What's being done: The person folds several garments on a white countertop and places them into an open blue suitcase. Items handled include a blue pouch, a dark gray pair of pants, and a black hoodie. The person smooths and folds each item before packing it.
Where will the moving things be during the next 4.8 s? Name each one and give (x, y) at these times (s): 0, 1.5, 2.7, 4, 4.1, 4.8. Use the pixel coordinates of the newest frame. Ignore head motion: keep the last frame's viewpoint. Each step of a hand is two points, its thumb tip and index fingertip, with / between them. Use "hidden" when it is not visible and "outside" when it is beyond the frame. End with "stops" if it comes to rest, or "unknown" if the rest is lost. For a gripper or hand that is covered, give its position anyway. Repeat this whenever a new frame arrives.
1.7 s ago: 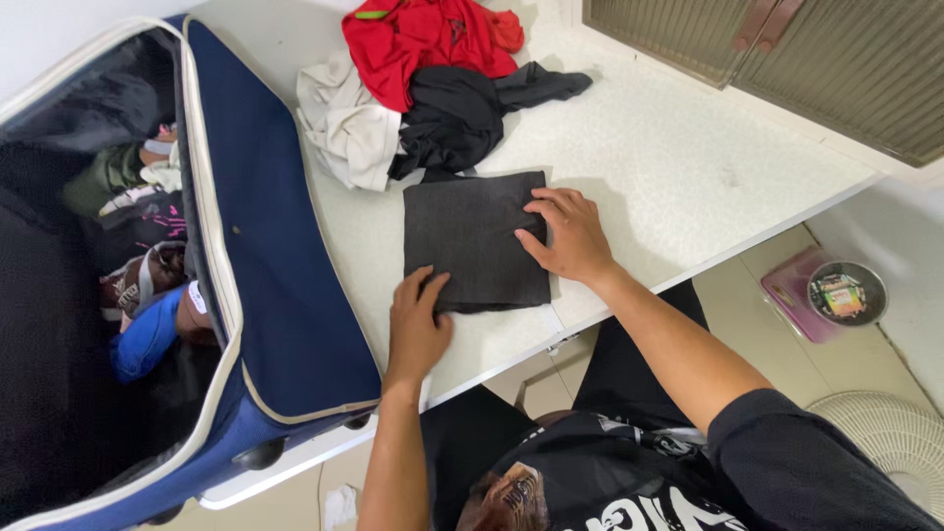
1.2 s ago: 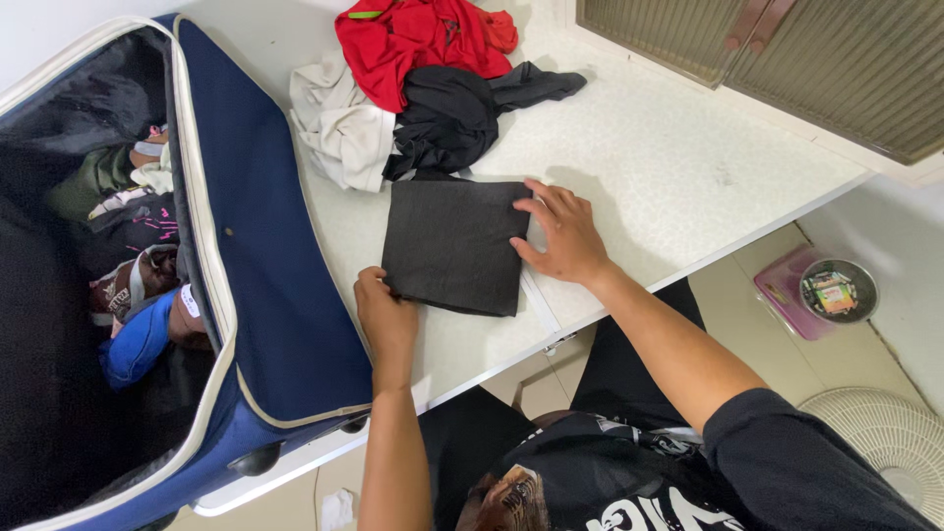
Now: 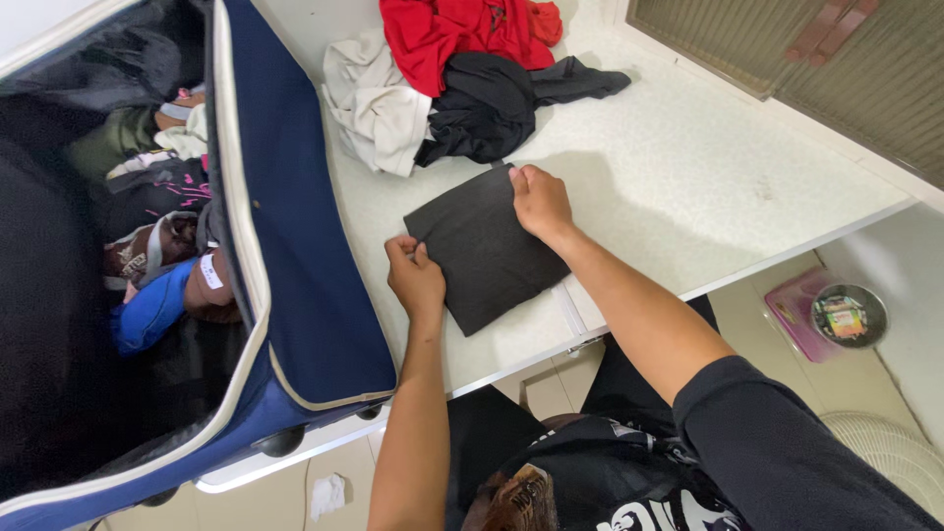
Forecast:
dark gray T-shirt: (484, 248) (488, 224) (499, 231) (506, 222) stops
left hand: (419, 243)/(409, 237) (511, 298)/(499, 257) (501, 301)/(498, 271) (504, 241)/(492, 263) (503, 240)/(492, 260) (525, 282)/(512, 259)
right hand: (508, 171)/(515, 186) (506, 202)/(528, 163) (535, 294)/(535, 277) (526, 269)/(533, 253) (526, 262)/(531, 256) (524, 229)/(540, 248)

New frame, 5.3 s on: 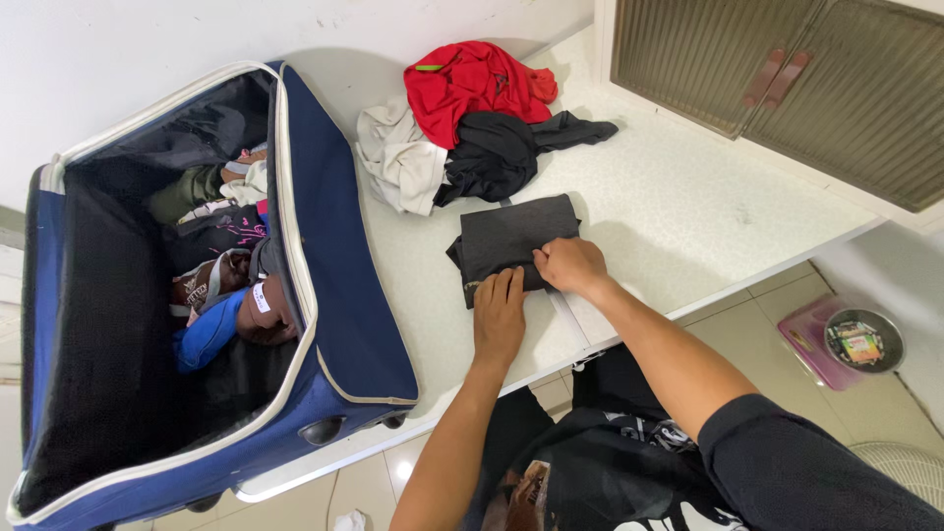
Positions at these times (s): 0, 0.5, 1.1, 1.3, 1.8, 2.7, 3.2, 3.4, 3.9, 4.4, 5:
left hand: (525, 292)/(519, 269) (530, 286)/(520, 266) (514, 259)/(514, 270) (511, 262)/(509, 265) (526, 298)/(501, 263) (517, 282)/(496, 271) (513, 265)/(496, 240) (523, 283)/(495, 241) (520, 278)/(498, 252) (520, 284)/(502, 242) (519, 277)/(505, 244)
right hand: (536, 251)/(551, 272) (548, 260)/(553, 259) (519, 265)/(521, 257) (513, 261)/(525, 268) (507, 250)/(530, 271) (509, 270)/(511, 250) (501, 236)/(514, 248) (501, 232)/(521, 254) (513, 246)/(514, 232) (511, 249)/(523, 240) (519, 222)/(534, 243)

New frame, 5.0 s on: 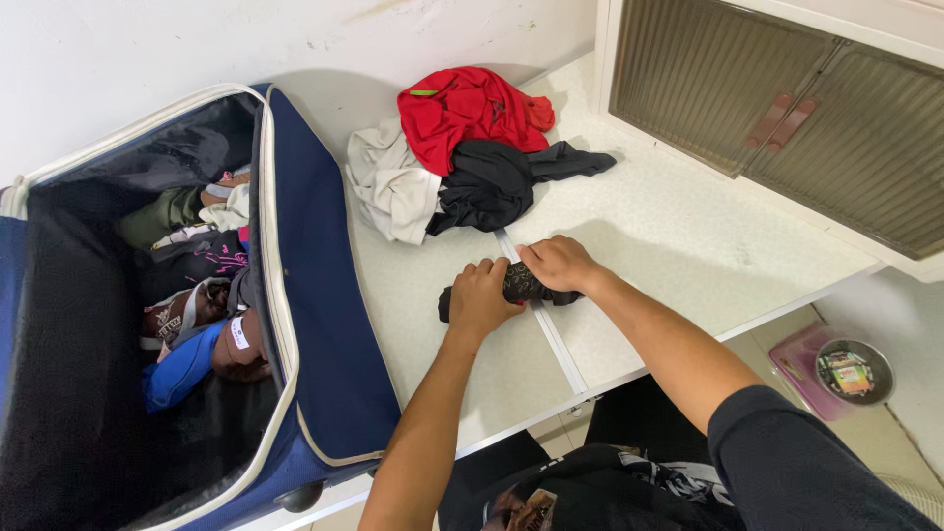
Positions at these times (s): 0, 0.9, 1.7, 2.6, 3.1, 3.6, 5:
dark gray T-shirt: (515, 285) (514, 285) (484, 275) (502, 285) (506, 301) (498, 301) (518, 303)
left hand: (520, 305)/(506, 271) (523, 306)/(507, 279) (486, 267)/(482, 261) (454, 306)/(447, 286) (464, 321)/(463, 308) (451, 306)/(433, 326) (552, 321)/(528, 279)
right hand: (520, 249)/(535, 269) (539, 307)/(522, 265) (520, 336)/(522, 269) (556, 272)/(551, 257) (558, 273)/(551, 265) (559, 279)/(549, 267) (558, 277)/(563, 267)

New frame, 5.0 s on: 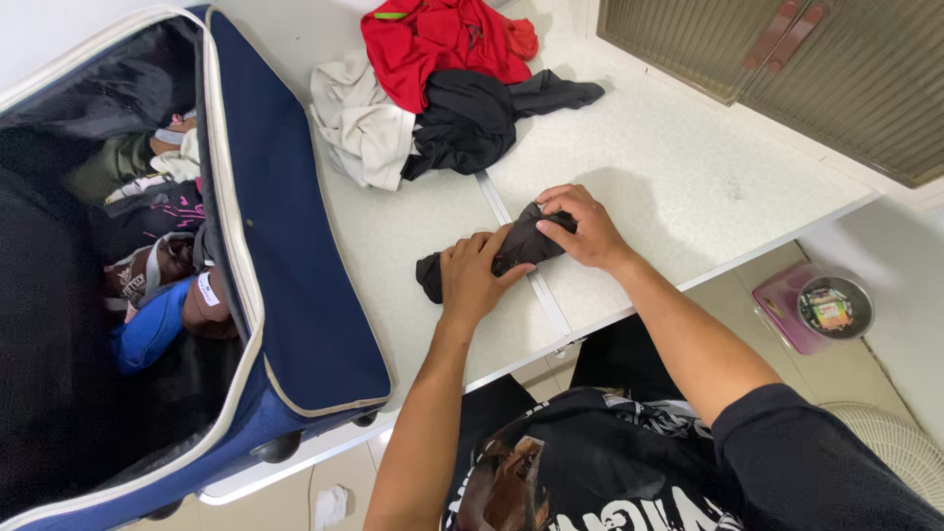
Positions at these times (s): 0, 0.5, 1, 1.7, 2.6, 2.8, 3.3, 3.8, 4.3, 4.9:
dark gray T-shirt: (499, 254) (499, 254) (505, 259) (506, 265) (304, 235) (178, 261) (69, 352) (153, 372) (208, 388) (195, 386)
left hand: (533, 272)/(508, 228) (536, 274)/(511, 239) (501, 233)/(499, 236) (487, 297)/(472, 280) (246, 271)/(212, 230) (111, 300)/(58, 267) outside (81, 387)/(90, 376) (177, 415)/(165, 387) (191, 405)/(175, 375)
right hand: (539, 225)/(544, 214) (532, 205)/(542, 210) (542, 202)/(547, 203) (540, 200)/(543, 206) (371, 277)/(340, 195) (255, 302)/(217, 210) (155, 361)/(118, 306) (229, 372)/(197, 329) (252, 375)/(218, 355) (212, 388)/(187, 358)

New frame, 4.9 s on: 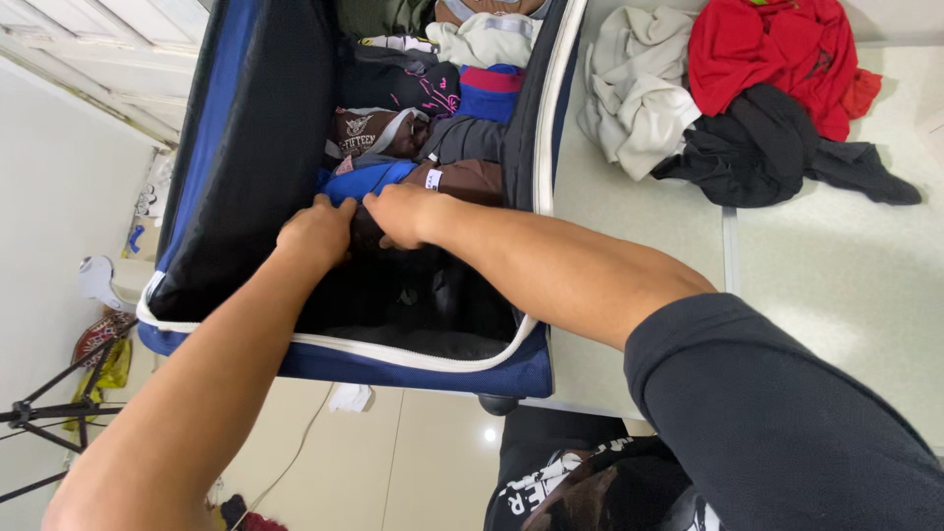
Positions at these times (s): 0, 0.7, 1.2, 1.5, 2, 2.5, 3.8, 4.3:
dark gray T-shirt: (366, 233) (376, 227) (368, 224) (368, 231) (370, 224) (365, 221) (375, 224) (391, 232)
left hand: (349, 246)/(346, 208) (356, 254)/(326, 189) (344, 243)/(322, 198) (355, 246)/(342, 210) (345, 235)/(340, 198) (346, 240)/(338, 197) (344, 226)/(350, 217) (372, 226)/(372, 213)
right hand: (387, 249)/(377, 205) (411, 224)/(401, 204) (402, 225)/(403, 214) (375, 209)/(362, 193) (422, 244)/(413, 241) (394, 224)/(395, 227) (414, 235)/(410, 225) (406, 196)/(397, 188)

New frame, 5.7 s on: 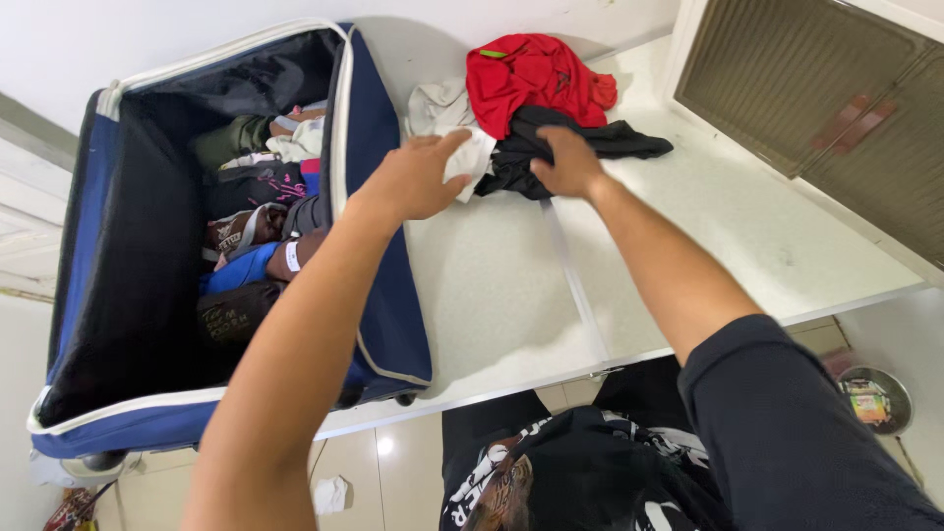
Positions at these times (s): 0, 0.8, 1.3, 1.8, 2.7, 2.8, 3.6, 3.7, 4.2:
black garment with white logo: (549, 152) (573, 233) (561, 307) (556, 304) (564, 272) (561, 274) (558, 275) (558, 277) (558, 288)
red shirt: (531, 77) (531, 77) (531, 77) (554, 156) (599, 111) (602, 109) (637, 124) stops
left hand: (465, 180)/(464, 130) (574, 227)/(551, 186) (538, 273)/(543, 263) (521, 284)/(529, 278) (531, 276)/(536, 262) (523, 275)/(525, 268) (515, 253)/(510, 231) (528, 262)/(512, 232) (496, 293)/(489, 270)
right hand: (533, 162)/(541, 130) (579, 292)/(584, 287) (570, 263)/(585, 256) (559, 224)/(565, 204) (574, 161)/(587, 131) (581, 158)/(596, 130) (584, 294)/(593, 258) (595, 289)/(596, 275) (706, 247)/(704, 244)

